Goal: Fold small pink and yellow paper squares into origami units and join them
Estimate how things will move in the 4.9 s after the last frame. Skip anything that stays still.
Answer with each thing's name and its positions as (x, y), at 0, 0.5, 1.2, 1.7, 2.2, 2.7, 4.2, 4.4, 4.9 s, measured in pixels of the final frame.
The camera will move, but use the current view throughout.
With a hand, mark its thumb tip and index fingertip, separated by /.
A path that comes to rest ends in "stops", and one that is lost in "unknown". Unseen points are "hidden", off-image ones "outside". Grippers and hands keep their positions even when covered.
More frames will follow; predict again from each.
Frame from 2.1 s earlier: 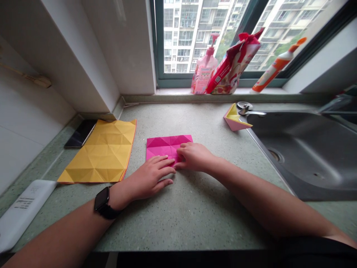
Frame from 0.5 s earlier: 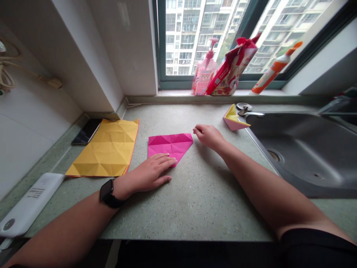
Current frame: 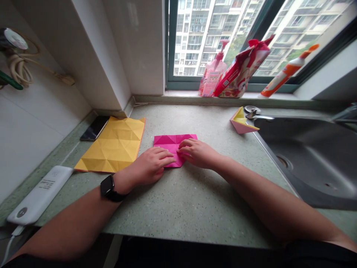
left hand: (164, 167)/(177, 165) (159, 154)/(161, 155) (163, 154)/(165, 153) (165, 156)/(168, 154) (173, 173)/(178, 172) (173, 175)/(179, 171) (159, 150)/(159, 144) (163, 158)/(166, 146) (164, 158)/(165, 147)
right hand: (181, 156)/(178, 156) (181, 160)/(175, 158) (181, 158)/(172, 148) (178, 159)/(173, 156) (178, 158)/(174, 157) (178, 158)/(175, 156) (178, 159)/(173, 156) (178, 157)/(174, 154) (179, 157)/(174, 153)

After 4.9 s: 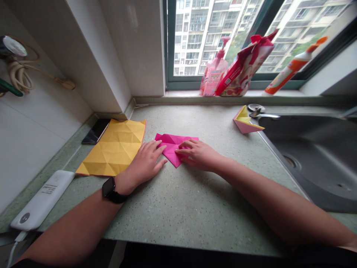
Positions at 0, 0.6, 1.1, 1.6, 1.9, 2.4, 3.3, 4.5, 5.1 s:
bright pink origami paper: (176, 148) (183, 149) (180, 160) (179, 160) (178, 159) (180, 158) (181, 162) (180, 158) (180, 157)
left hand: (166, 161)/(167, 149) (173, 173)/(178, 166) (170, 165)/(172, 160) (177, 177)/(179, 160) (175, 181)/(179, 165) (166, 165)/(168, 168) (169, 164)/(170, 167) (163, 154)/(166, 148) (169, 165)/(179, 161)
right hand: (181, 158)/(176, 155) (188, 144)/(183, 137) (187, 158)/(178, 159) (188, 152)/(183, 154) (187, 158)/(186, 162) (195, 165)/(190, 170) (200, 163)/(194, 167) (201, 151)/(194, 147) (195, 163)/(186, 162)

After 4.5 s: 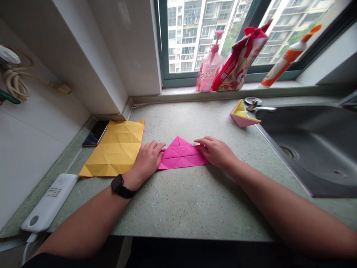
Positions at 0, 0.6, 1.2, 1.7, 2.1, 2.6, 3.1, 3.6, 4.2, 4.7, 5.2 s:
bright pink origami paper: (180, 155) (180, 154) (181, 154) (181, 154) (180, 154) (180, 154) (180, 154) (181, 147) (169, 140) (179, 148) (179, 152)
left hand: (163, 152)/(165, 146) (170, 163)/(179, 158) (178, 170)/(181, 159) (174, 166)/(177, 160) (163, 163)/(162, 165) (159, 158)/(155, 161) (165, 170)/(165, 166) (159, 160)/(162, 158) (158, 146)/(156, 138) (182, 175)/(184, 159) (171, 161)/(176, 155)
right hand: (200, 147)/(194, 143) (194, 159)/(186, 159) (191, 163)/(183, 159) (195, 162)/(187, 158) (201, 159)/(201, 163) (204, 162)/(208, 162) (206, 157)/(202, 158) (207, 142)/(204, 144) (214, 134)/(216, 121) (188, 170)/(181, 156) (192, 163)/(181, 162)

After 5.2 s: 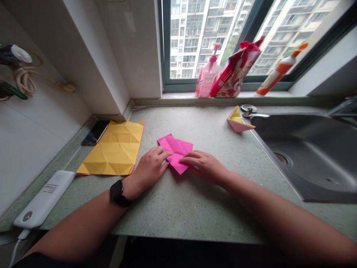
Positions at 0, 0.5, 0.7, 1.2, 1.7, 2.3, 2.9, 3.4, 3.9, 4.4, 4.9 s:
left hand: (168, 162)/(174, 156) (163, 158)/(164, 160) (166, 161)/(166, 163) (161, 160)/(162, 164) (158, 156)/(161, 152) (158, 155)/(161, 147) (164, 162)/(174, 161) (173, 173)/(179, 162) (173, 172)/(178, 162) (164, 165)/(164, 166) (158, 165)/(155, 169)
right hand: (189, 165)/(179, 163) (190, 163)/(180, 160) (190, 162)/(182, 163) (196, 159)/(187, 159) (201, 156)/(190, 155) (199, 152)/(191, 150) (197, 158)/(188, 160) (191, 164)/(180, 162) (192, 165)/(180, 162) (202, 165)/(190, 166) (209, 164)/(204, 168)

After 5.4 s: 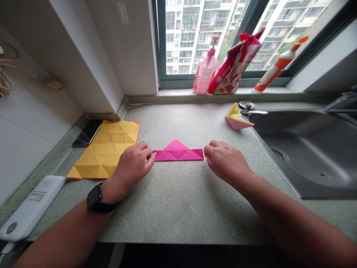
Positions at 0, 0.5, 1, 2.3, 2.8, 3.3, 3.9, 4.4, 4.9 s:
bright pink origami paper: (177, 152) (176, 152) (171, 149) (168, 151) stops
left hand: (154, 154)/(150, 160) (150, 156)/(158, 156) (167, 168)/(167, 170) (165, 161)/(171, 160) (161, 167)/(169, 168) (163, 170)/(170, 171) (163, 170)/(170, 171) (166, 176)/(177, 176) (159, 167)/(168, 170)
right hand: (210, 154)/(206, 160) (192, 165)/(186, 167) (184, 169)/(176, 156) (180, 176)/(173, 172) stops

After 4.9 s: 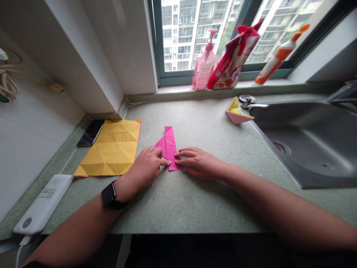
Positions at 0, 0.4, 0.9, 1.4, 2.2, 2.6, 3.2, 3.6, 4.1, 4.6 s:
bright pink origami paper: (170, 147) (170, 148) (171, 144) (175, 145) (178, 148) stops
left hand: (161, 163)/(170, 166) (160, 153)/(163, 148) (165, 159)/(168, 151) (172, 167)/(178, 157) (159, 148)/(164, 148) (167, 156)/(169, 158) (172, 159)/(175, 157) (171, 160)/(175, 157) (170, 163)/(175, 165) (154, 167)/(166, 169)
right hand: (183, 171)/(174, 167) (183, 170)/(175, 167) (186, 159)/(184, 156) (192, 149)/(187, 150) (190, 155)/(182, 152) (189, 154)/(182, 152) (185, 160)/(177, 159) (185, 166)/(174, 163) stops

